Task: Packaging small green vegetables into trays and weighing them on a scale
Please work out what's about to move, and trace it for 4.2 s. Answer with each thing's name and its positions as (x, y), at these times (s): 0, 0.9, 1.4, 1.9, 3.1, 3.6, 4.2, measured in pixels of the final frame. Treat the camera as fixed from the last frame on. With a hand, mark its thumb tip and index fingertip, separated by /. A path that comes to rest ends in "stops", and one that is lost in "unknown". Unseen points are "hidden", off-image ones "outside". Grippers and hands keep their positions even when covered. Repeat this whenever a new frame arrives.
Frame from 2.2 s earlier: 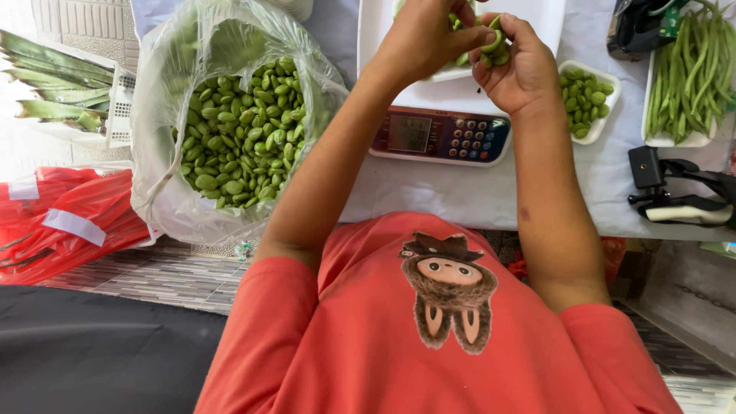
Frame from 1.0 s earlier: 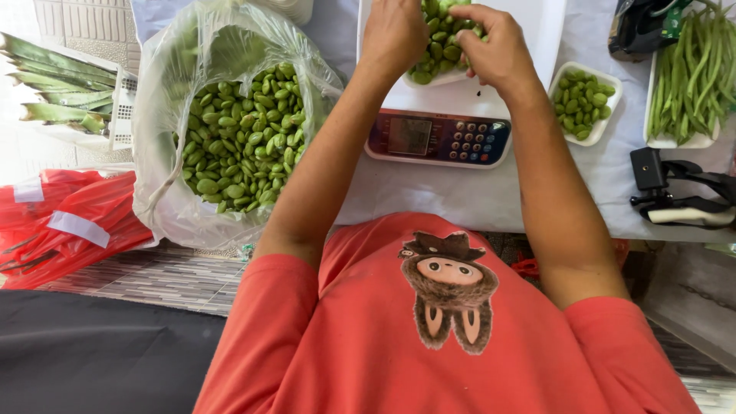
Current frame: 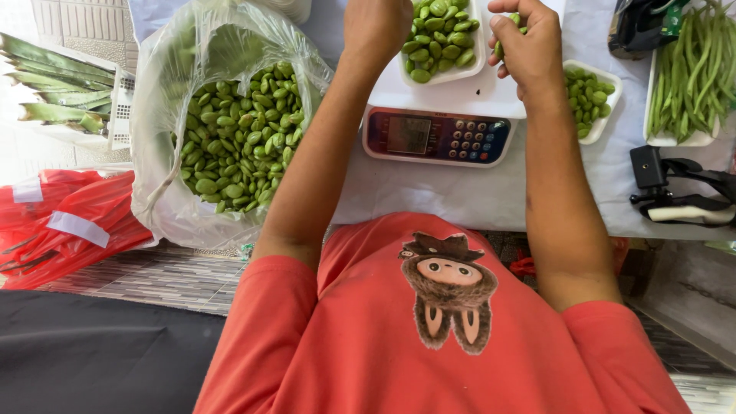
left hand: (398, 14)/(404, 9) (438, 23)/(442, 19) (430, 15)/(433, 9) (439, 3)/(433, 1) (217, 120)/(225, 114) (405, 53)/(399, 13) (413, 34)/outside
right hand: (497, 20)/(490, 7) (493, 28)/(486, 22) (494, 23)/(486, 19) (487, 22)/(482, 20) (250, 106)/(245, 86) (513, 37)/(504, 24) (483, 45)/(485, 41)

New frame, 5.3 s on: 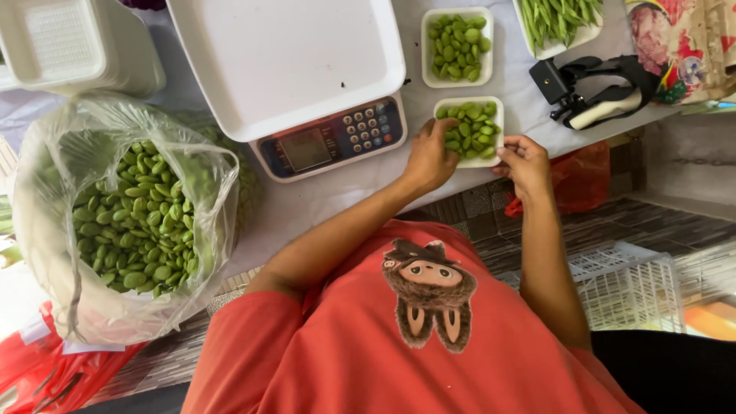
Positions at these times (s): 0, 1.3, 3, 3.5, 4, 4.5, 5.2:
white foam tray filled with green beans: (469, 131) (463, 102) (460, 107) stops
white foam tray: (48, 38) (48, 38) hidden (48, 76) (121, 35) (263, 45) (270, 52)
left hand: (454, 152)/(457, 120) (442, 135)/(450, 104) unknown
right hand: (498, 147)/(500, 138) (495, 111)/(494, 84) (90, 65)/(90, 66) (79, 74)/(64, 57) (136, 21)/(135, 16) (304, 54)/(298, 36) (307, 61)/(307, 40)

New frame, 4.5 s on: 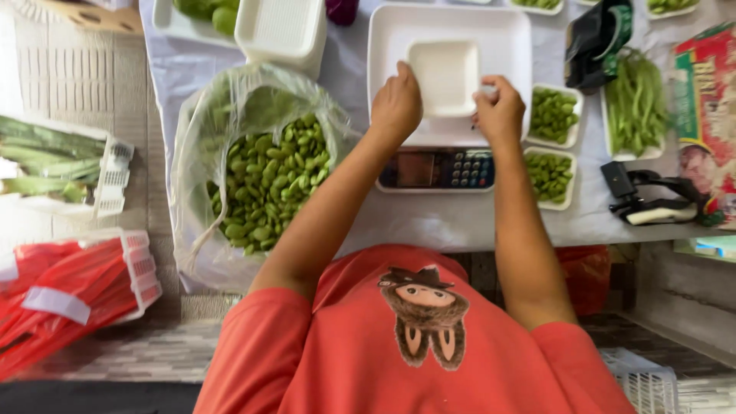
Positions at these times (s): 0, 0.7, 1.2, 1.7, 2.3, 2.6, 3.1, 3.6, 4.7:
left hand: (403, 90)/(399, 65) (412, 103)/(400, 76) (396, 86)/(388, 72) (288, 140)/(284, 149) (276, 183)/(216, 145) (296, 192)/(223, 139) (300, 212)/(254, 167) (299, 229)/(243, 170) (294, 219)/(262, 170)
right hand: (477, 94)/(479, 81) (471, 100)/(476, 86) (473, 82)/(476, 66) (327, 119)/(316, 114) (256, 162)/(235, 123) (243, 166)/(234, 118) (277, 204)/(261, 172) (273, 206)/(257, 147) (299, 211)/(277, 178)

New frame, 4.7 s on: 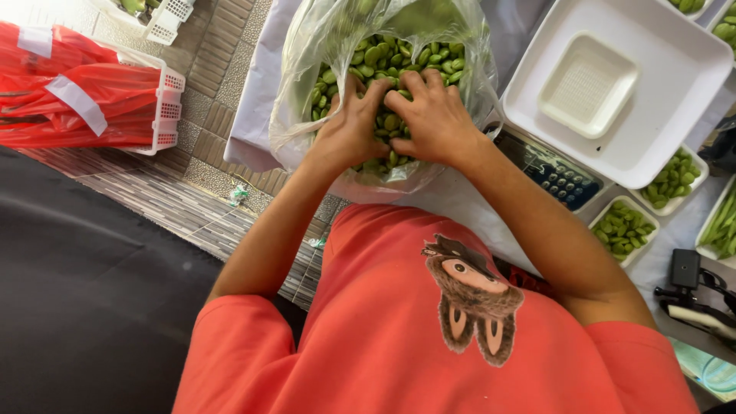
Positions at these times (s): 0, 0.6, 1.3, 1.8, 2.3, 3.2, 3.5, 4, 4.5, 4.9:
handful of green beans: hidden hidden hidden (400, 107) (408, 98) (440, 43) (552, 23) (703, 58) (675, 80) (659, 89)
left hand: (387, 150)/(388, 82) (384, 167)/(390, 77) (384, 157)/(391, 98) (396, 163)/(393, 105) (410, 135)/(409, 89) (432, 82)/(419, 52) (502, 70)/(496, 32) (627, 85)/(635, 64) (604, 99)/(610, 58) (615, 63)/(603, 70)
right hand: (394, 144)/(393, 98) (392, 145)/(398, 88) (394, 144)/(401, 86) (404, 154)/(407, 89) (420, 120)/(416, 86) (424, 50)/(421, 47) (495, 32)/(495, 28) (635, 53)/(627, 57) (641, 81)/(633, 68) (656, 82)/(652, 71)

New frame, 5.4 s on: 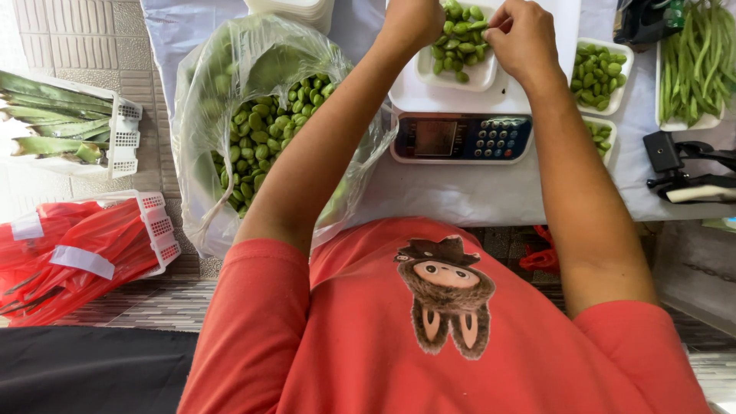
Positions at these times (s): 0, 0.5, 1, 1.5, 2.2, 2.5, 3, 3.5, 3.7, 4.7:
white foam tray: (458, 48) (464, 44) (452, 42) (442, 40) stops
left hand: (444, 12)/(448, 19) (437, 16)/(448, 18) (427, 25)/(439, 29) (411, 39)/(415, 26) (392, 65)/(379, 67) (319, 152)/(308, 147) (276, 162)/(223, 127) (297, 163)/(239, 103) (302, 166)/(244, 104) (282, 189)/(260, 136)
right hand: (488, 31)/(489, 30) (510, 28)/(503, 23) (493, 36)/(496, 33) (477, 32)/(469, 26) outside/(529, 2) (432, 4)/(430, 34) (272, 144)/(257, 113) (267, 162)/(243, 96) (272, 163)/(253, 104) (302, 174)/(281, 148)

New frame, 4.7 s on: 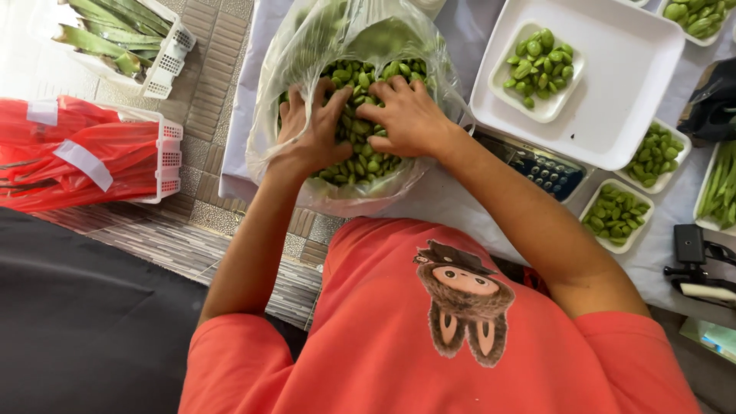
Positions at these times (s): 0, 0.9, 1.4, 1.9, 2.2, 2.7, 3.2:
handful of green beans: hidden hidden (368, 120) (370, 106) (366, 85) (363, 70) (362, 75)
left hand: (349, 146)/(350, 87) (365, 154)/(351, 98) (374, 162)/(356, 82) (378, 134)/(361, 86) (375, 107)/(360, 75) (371, 80)/(356, 58) (360, 64)/(356, 55)
right hand: (370, 139)/(359, 108) (377, 134)/(368, 101) (380, 139)/(369, 98) (377, 120)/(371, 84) (379, 93)/(365, 72) (358, 36)/(353, 53) (364, 49)/(360, 53)

